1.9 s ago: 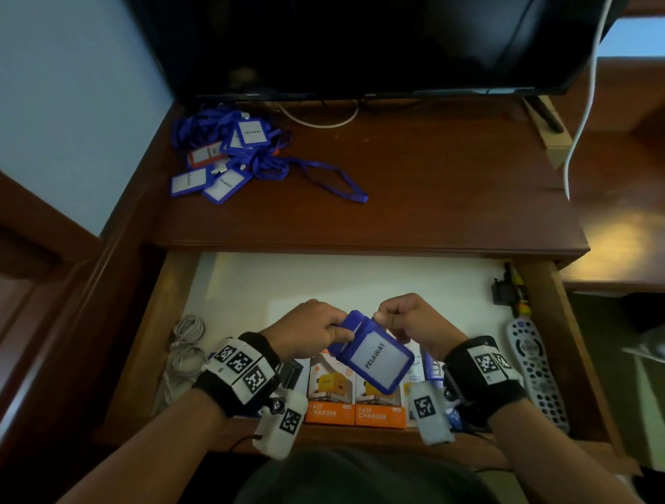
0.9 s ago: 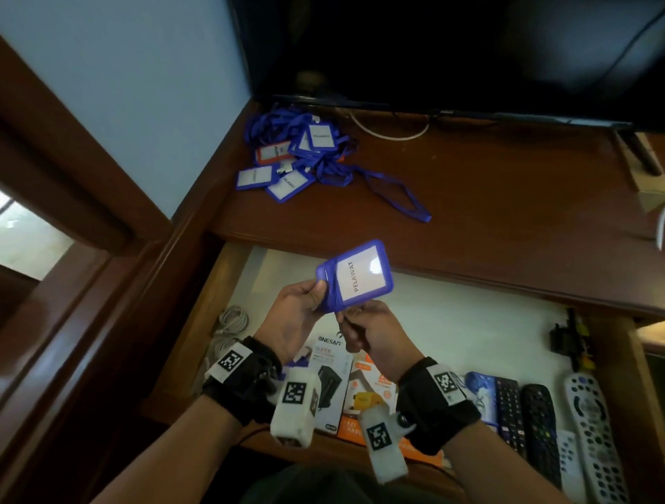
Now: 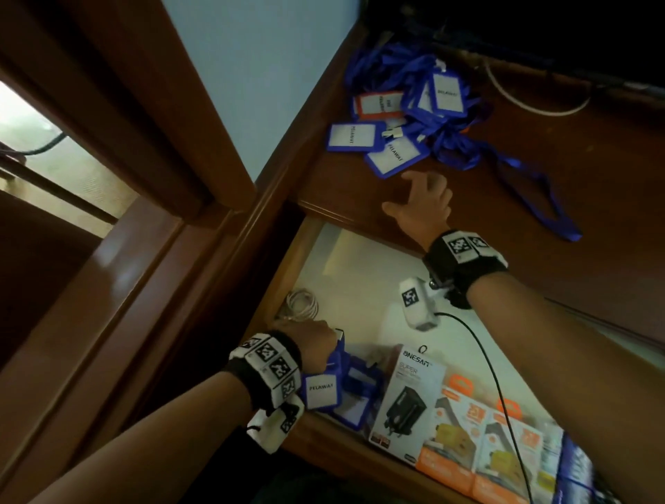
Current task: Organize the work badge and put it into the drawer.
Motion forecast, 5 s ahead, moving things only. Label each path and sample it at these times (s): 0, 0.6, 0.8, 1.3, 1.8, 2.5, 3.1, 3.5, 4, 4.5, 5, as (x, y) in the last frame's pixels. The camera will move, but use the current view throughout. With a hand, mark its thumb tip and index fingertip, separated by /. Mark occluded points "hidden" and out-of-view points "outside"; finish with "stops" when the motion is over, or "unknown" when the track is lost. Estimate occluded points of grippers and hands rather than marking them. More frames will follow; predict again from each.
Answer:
blue PELAWAT badge with lanyard: (323, 385) (323, 387) (322, 388) hidden hidden hidden hidden hidden hidden outside outside
blue PELAWAT badge with lanyard: (396, 155) (418, 204) (450, 232) (517, 317) (576, 360) outside (572, 384) (595, 402) (588, 359) (587, 391) (591, 395)
left hand: (322, 359)/(313, 361) (331, 361)/(329, 351) (332, 358)/(331, 349) (352, 360)/(368, 334) (507, 355)/(511, 343) (544, 285)/(540, 291) (616, 373)/(620, 354) (658, 398)/(660, 357) (626, 358)/(611, 294) (578, 383)/(572, 360) (594, 421)/(577, 400)
right hand: (384, 207)/(404, 176) (392, 259)/(418, 215) (439, 275)/(448, 248) (518, 332)/(524, 325) (637, 398)/(638, 372) outside outside outside/(628, 374) (608, 410)/(611, 431) (652, 416)/(657, 450) outside/(635, 410)

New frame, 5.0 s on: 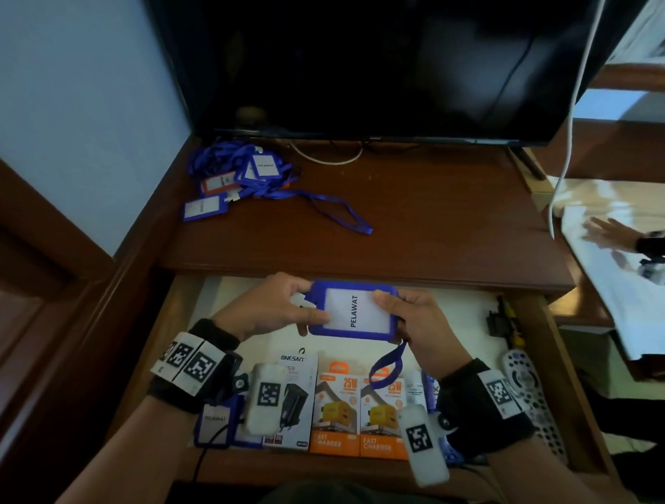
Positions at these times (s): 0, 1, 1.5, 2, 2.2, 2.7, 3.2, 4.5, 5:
blue PELAWAT badge with lanyard: (353, 310) (341, 316) (318, 298) (349, 346) (350, 361) (349, 313) (302, 256) (344, 391) (339, 341)
left hand: (334, 315)/(332, 311) (323, 323)/(320, 334) (306, 307)/(308, 313) (336, 347)/(333, 350) (332, 357)/(328, 359) (321, 321)/(326, 325) (281, 277)/(290, 284) (323, 378)/(310, 378) (310, 333)/(320, 326)
right hand: (374, 293)/(367, 304) (362, 310)/(370, 339) (340, 321)/(341, 348) (372, 294)/(352, 297) (371, 301)/(357, 318) (349, 332)/(354, 330) (335, 326)/(334, 332) (362, 314)/(349, 316) (338, 317)/(329, 302)

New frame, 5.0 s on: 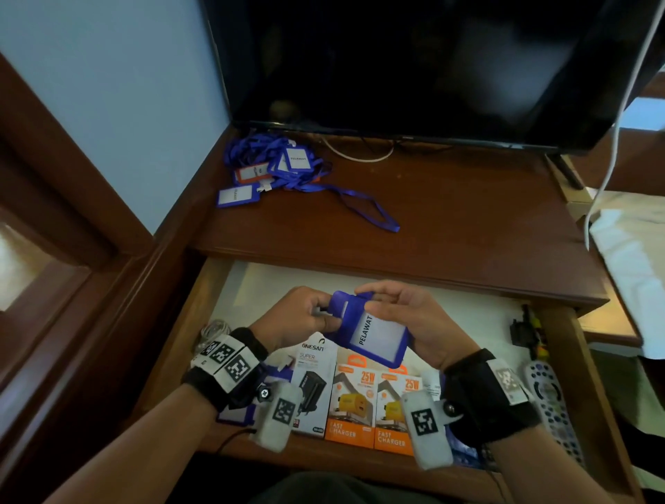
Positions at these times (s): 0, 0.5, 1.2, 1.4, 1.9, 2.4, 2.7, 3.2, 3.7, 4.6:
blue PELAWAT badge with lanyard: (369, 329) (352, 309) (300, 351) (264, 367) (273, 401) (269, 407) (270, 403) (272, 396) stops
blue PELAWAT badge with lanyard: (298, 159) (298, 159) (298, 159) (298, 159) (298, 159) (298, 159) (299, 161) (305, 188) (309, 187) (305, 184)
tangled bunch of badges and lanyards: (273, 163) (273, 163) (273, 163) (273, 163) (273, 163) (273, 163) (273, 163) (282, 172) (288, 181) (288, 181)
left hand: (337, 321)/(346, 315) (326, 300)/(325, 297) (284, 339)/(282, 332) (259, 346)/(262, 340) (272, 371)/(278, 370) (282, 370)/(281, 362) (288, 362)/(289, 356) (268, 246)/(268, 234) (267, 231)/(260, 212) (268, 233)/(260, 213)
right hand: (367, 306)/(358, 292) (353, 298)/(349, 296) (357, 311)/(350, 319) (350, 283)/(346, 292) (317, 220)/(307, 221) (282, 180)/(288, 159) (283, 185)/(286, 170) (295, 219)/(301, 206) (293, 201)/(318, 185) (285, 181)/(326, 184)

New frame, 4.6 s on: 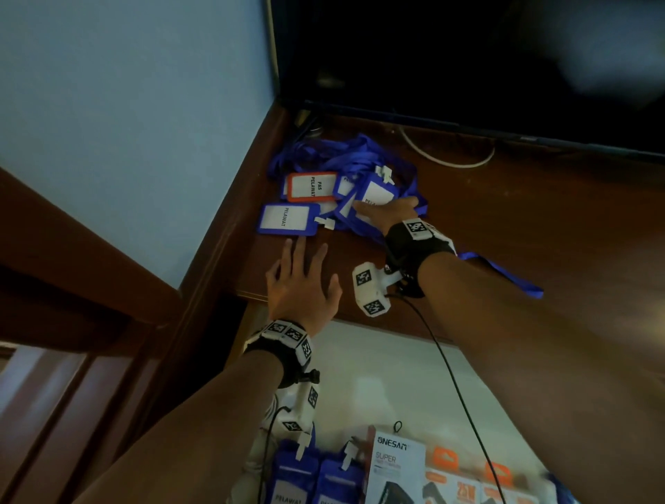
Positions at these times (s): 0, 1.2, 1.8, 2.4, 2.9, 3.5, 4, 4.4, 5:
blue PELAWAT badge with lanyard: (376, 197) (584, 256) (643, 445) (584, 496) outside (507, 419) (512, 421) (537, 459) (514, 444)
left hand: (334, 277)/(321, 244) (332, 279)/(325, 252) (419, 384)/(423, 379) (592, 475)/(599, 463) (639, 499)/outside (500, 401)/(507, 391) (511, 428)/(496, 406) outside/(526, 447) (513, 472)/(486, 457)
right hand: (357, 199)/(409, 202) (611, 266)/(582, 238) outside (623, 501)/outside outside/(598, 448) (555, 494)/(532, 469) (564, 480)/(541, 469) outside/(560, 478) (563, 462)/(547, 470)

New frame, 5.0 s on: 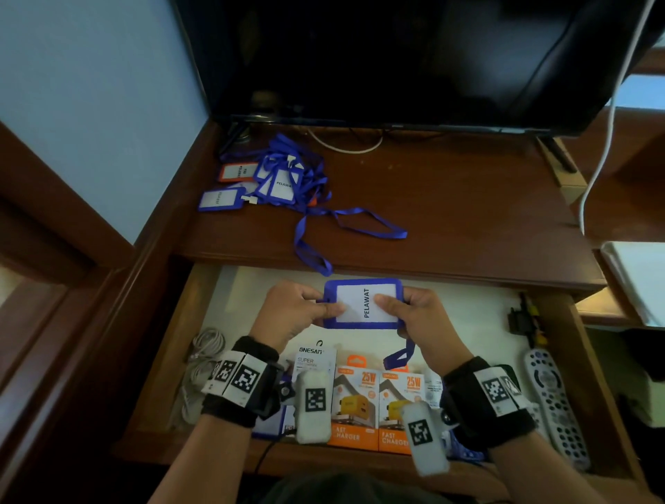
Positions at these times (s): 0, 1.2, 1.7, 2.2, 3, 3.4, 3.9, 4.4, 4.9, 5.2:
blue PELAWAT badge with lanyard: (364, 303) (365, 309) (375, 368) (385, 296) (362, 306) (374, 362) (389, 343) (365, 285) (288, 331) (229, 386)
left hand: (346, 304)/(336, 305) (351, 319)/(350, 318) (354, 354)/(349, 355) (360, 305)/(367, 302) (345, 314)/(338, 319) (345, 353)/(342, 355) (351, 337)/(363, 330) (343, 297)/(347, 288) (268, 335)/(266, 339) (228, 372)/(221, 374)
right hand: (377, 294)/(374, 306) (376, 308)/(381, 332) (392, 307)/(401, 328) (378, 317)/(381, 321) (349, 311)/(351, 333) (356, 316)/(365, 339) (375, 316)/(384, 332) (350, 307)/(355, 314) (335, 311)/(332, 321) (317, 269)/(314, 280)

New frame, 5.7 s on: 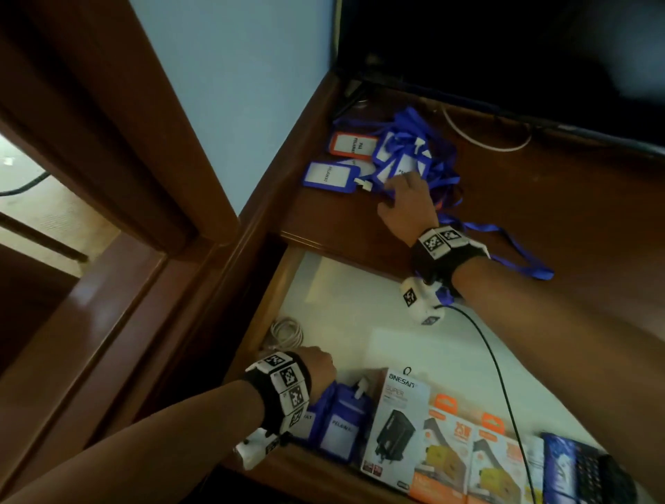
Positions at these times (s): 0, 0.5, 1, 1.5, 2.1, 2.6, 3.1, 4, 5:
blue PELAWAT badge with lanyard: (331, 176) (321, 181) (334, 216) (505, 146) outside (608, 370) (554, 401) (563, 365) (558, 429)
left hand: (314, 390)/(309, 383) (316, 394)/(324, 370) (319, 277)/(321, 261) (426, 246)/(408, 200) (400, 218)/(396, 212) (501, 300)/(507, 327) (588, 413)/(570, 384) (558, 350)/(557, 332) (545, 407)/(571, 372)
right hand: (383, 206)/(388, 188) (334, 197)/(337, 175) (354, 223)/(345, 216) (495, 169)/(482, 144) outside (617, 391)/(621, 357) (580, 394)/(592, 341) (601, 383)/(594, 377) (588, 396)/(567, 420)

